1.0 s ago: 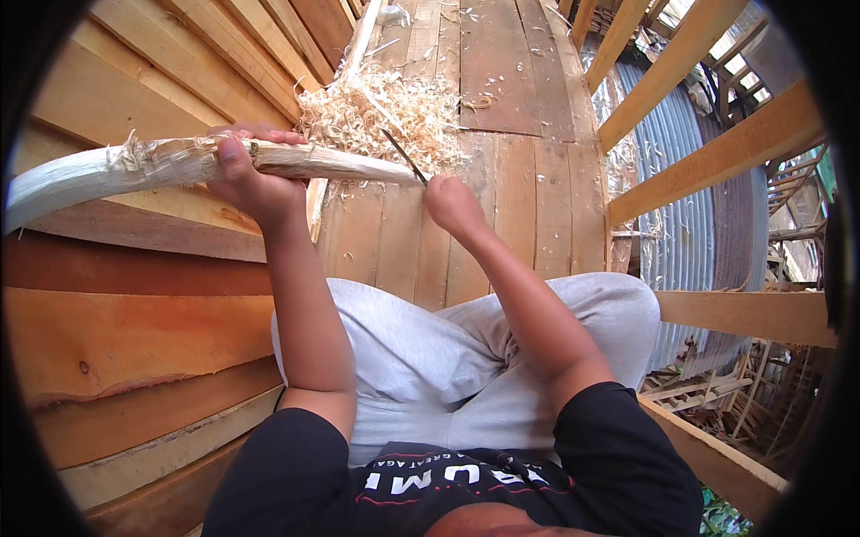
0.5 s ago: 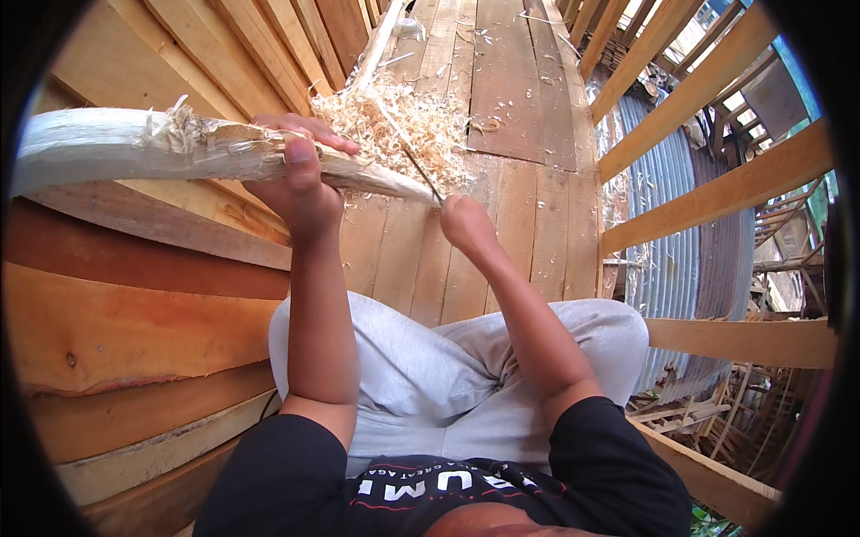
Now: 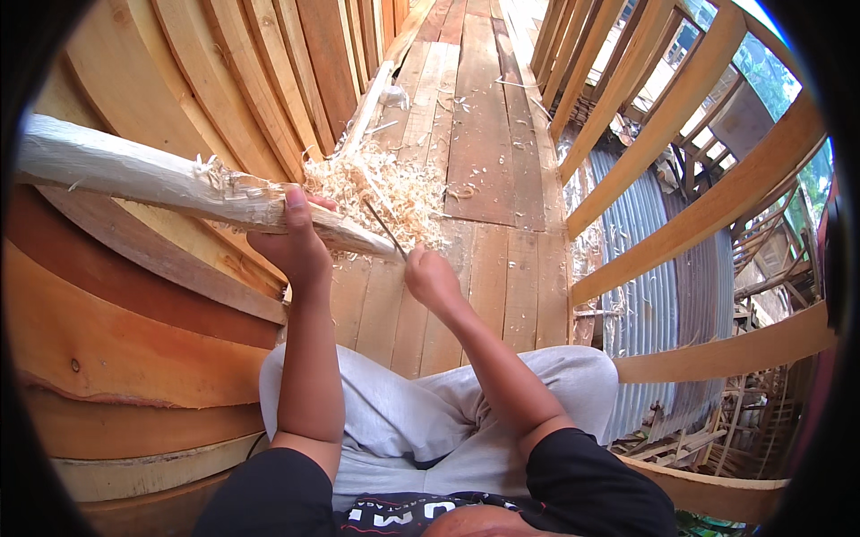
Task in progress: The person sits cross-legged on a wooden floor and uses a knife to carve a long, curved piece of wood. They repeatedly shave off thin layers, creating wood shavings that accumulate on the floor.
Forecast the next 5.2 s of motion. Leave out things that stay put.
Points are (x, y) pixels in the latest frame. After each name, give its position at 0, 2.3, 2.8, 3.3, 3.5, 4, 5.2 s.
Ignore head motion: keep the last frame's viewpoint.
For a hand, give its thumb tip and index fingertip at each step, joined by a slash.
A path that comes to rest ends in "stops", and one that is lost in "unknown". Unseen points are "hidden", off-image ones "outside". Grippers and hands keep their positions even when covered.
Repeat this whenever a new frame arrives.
long curved piece of wood: (242, 200) (259, 201) (251, 215) (280, 199) (281, 213) (283, 186) (237, 199)
carving knife with dark handle: (392, 238) (386, 235) (407, 246) (407, 246) (398, 234) (411, 239) (411, 238)
right hand: (415, 244)/(418, 273) (385, 261)/(396, 240) (416, 256)/(411, 277) (422, 251)/(420, 272) (420, 247)/(419, 268) (432, 261)/(427, 281) (423, 254)/(420, 271)

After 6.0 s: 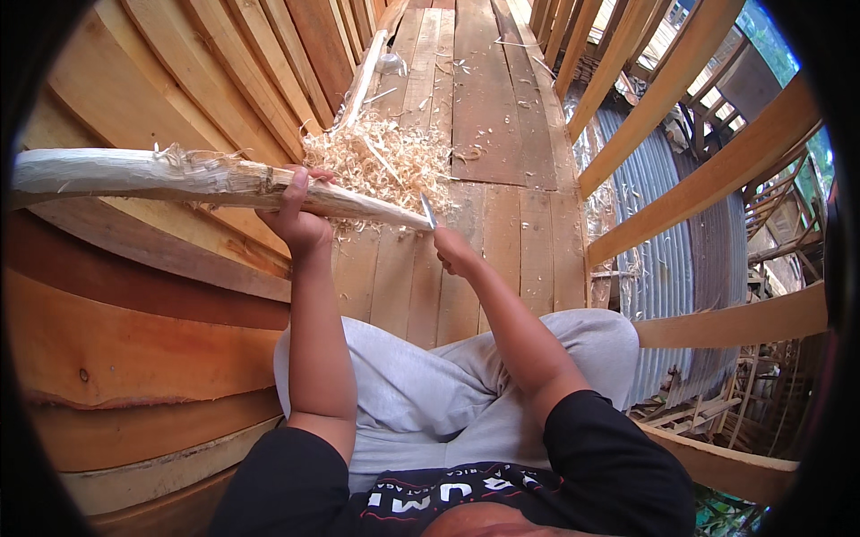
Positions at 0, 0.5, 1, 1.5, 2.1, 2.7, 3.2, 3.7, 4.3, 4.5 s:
long curved piece of wood: (235, 183) (242, 188) (238, 186) (235, 185) (234, 185) (237, 185) (237, 185) (246, 186) (254, 189) (253, 189)
carving knife with dark handle: (429, 213) (402, 201) (412, 203) (427, 217) (421, 211) (409, 211) (401, 196) (422, 204) (404, 193) (411, 210)
left hand: (300, 174)/(292, 167) (306, 179)/(301, 172) (296, 171)/(295, 171) (294, 164)/(294, 168) (294, 164)/(285, 166) (302, 167)/(302, 169) (308, 165)/(310, 168) (314, 170)/(314, 172) (335, 176)/(314, 174) (334, 179)/(317, 176)
right hand: (435, 224)/(436, 243) (417, 217)/(420, 240) (425, 222)/(425, 241) (424, 226)/(424, 244) (424, 224)/(424, 243) (420, 224)/(421, 239) (417, 214)/(420, 239) (423, 215)/(424, 238) (414, 203)/(432, 235) (414, 208)/(432, 239)

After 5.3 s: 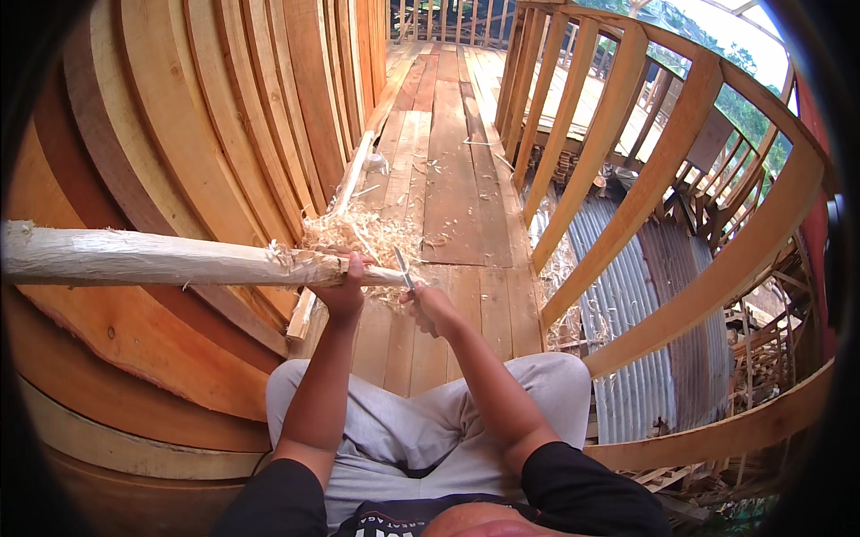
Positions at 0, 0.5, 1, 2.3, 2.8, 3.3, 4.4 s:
long curved piece of wood: (282, 266) (292, 257) (267, 263) (264, 250) (266, 249) (269, 255) (268, 263)
carving knife with dark handle: (406, 273) (407, 281) (410, 259) (407, 260) (402, 262) (402, 259) (398, 246)
right hand: (415, 281)/(406, 302) (406, 281)/(424, 307) (417, 271)/(427, 300) (417, 266)/(433, 296) (412, 266)/(428, 298) (410, 268)/(427, 297) (405, 259)/(427, 291)

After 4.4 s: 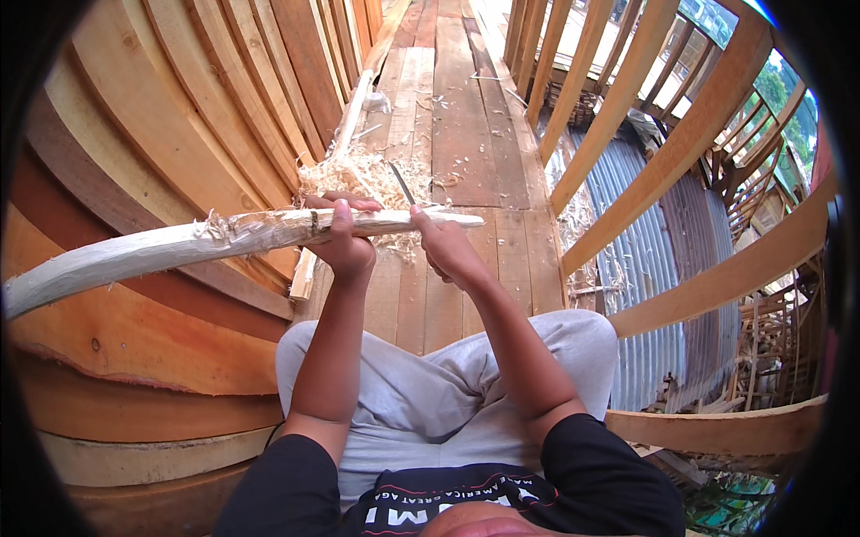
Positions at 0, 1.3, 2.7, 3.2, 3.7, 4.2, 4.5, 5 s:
long curved piece of wood: (255, 231) (256, 204) (259, 225) (256, 229) (261, 234) (255, 232) (261, 215) (324, 186)
carving knife with dark handle: (407, 193) (394, 216) (393, 211) (388, 206) (386, 203) (383, 201) (387, 206) (454, 208)
left hand: (342, 203)/(337, 206) (349, 202)/(342, 205) (362, 209)/(347, 208) (360, 210)/(348, 212) (362, 211)/(346, 209) (357, 210)/(345, 211) (361, 206)/(346, 203) (318, 188)/(308, 163)
right hand: (416, 207)/(442, 243) (407, 220)/(433, 259) (408, 212)/(436, 254) (404, 214)/(429, 257) (400, 217)/(419, 260) (398, 213)/(425, 259) (403, 214)/(432, 258) (453, 187)/(468, 229)

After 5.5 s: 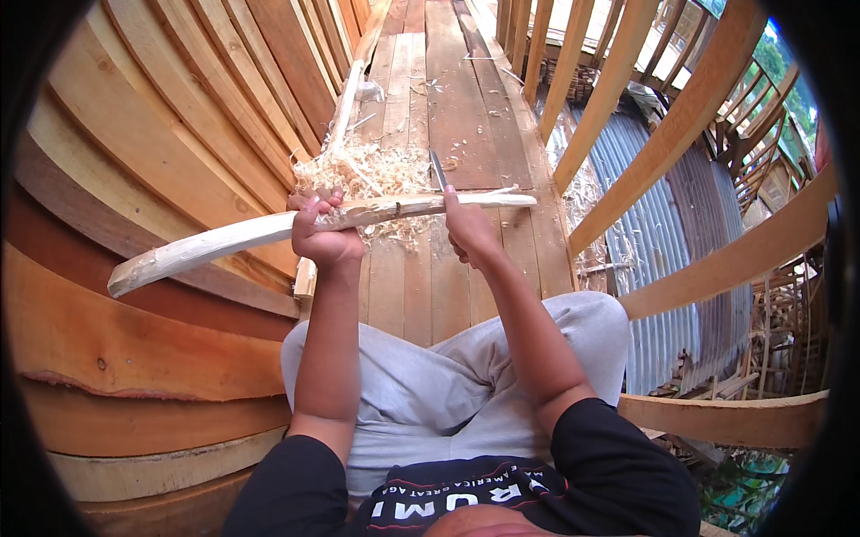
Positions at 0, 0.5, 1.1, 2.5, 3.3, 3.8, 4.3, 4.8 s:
long curved piece of wood: (322, 217) (322, 216) (319, 218) (320, 220) (321, 223) (315, 221) (303, 222) (215, 297)
carving knife with dark handle: (441, 179) (431, 178) (420, 184) (417, 187) (413, 198) (496, 93) (396, 137) (473, 188)
left hand: (312, 201)/(310, 213) (300, 201)/(300, 214) (304, 203)/(302, 213) (307, 206)/(305, 214) (310, 206)/(306, 214) (312, 208)/(309, 215) (312, 209)/(308, 215) (168, 299)/(171, 304)
right hand: (451, 188)/(455, 227) (440, 192)/(454, 230) (436, 191)/(452, 227) (431, 196)/(454, 233) (424, 203)/(443, 239) (509, 115)/(488, 139) (410, 136)/(434, 142) (481, 211)/(484, 202)

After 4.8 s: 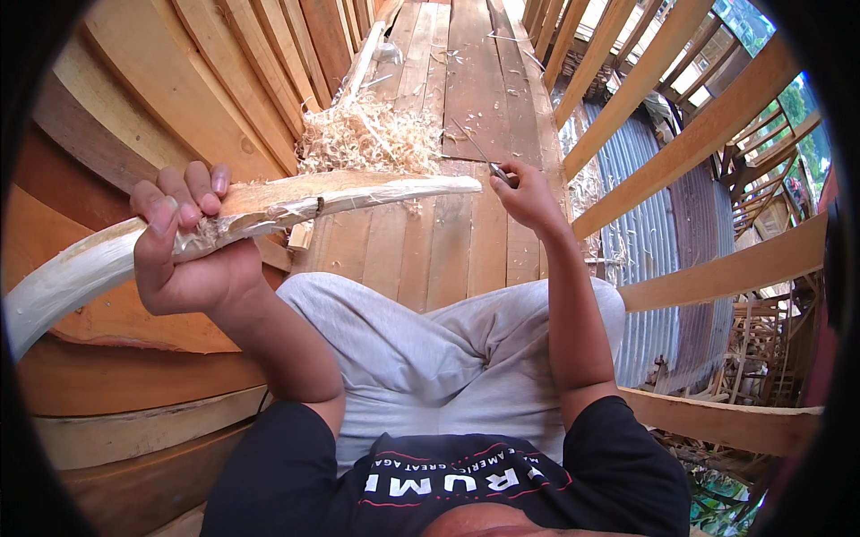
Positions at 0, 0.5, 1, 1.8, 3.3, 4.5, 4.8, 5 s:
long curved piece of wood: (208, 224) (193, 249) (196, 239) (203, 191) (248, 114) (250, 110) (269, 110) (258, 117)
carving knife with dark handle: (484, 156) (476, 165) (476, 169) (367, 160) (381, 182) (383, 188) (386, 181) (384, 188)
left hand: (154, 220)/(157, 229) (136, 230)/(136, 248) (145, 219)/(143, 231) (172, 248)/(163, 102) (326, 116)/(310, 115) (310, 105)/(291, 104) (330, 99)/(303, 95) (325, 105)/(297, 102)
right hand: (490, 179)/(492, 172) (483, 186)/(486, 182) (482, 188)/(485, 186) (363, 204)/(383, 195) (400, 198)/(403, 218) (411, 201)/(407, 225) (413, 192)/(407, 214) (406, 190)/(403, 215)

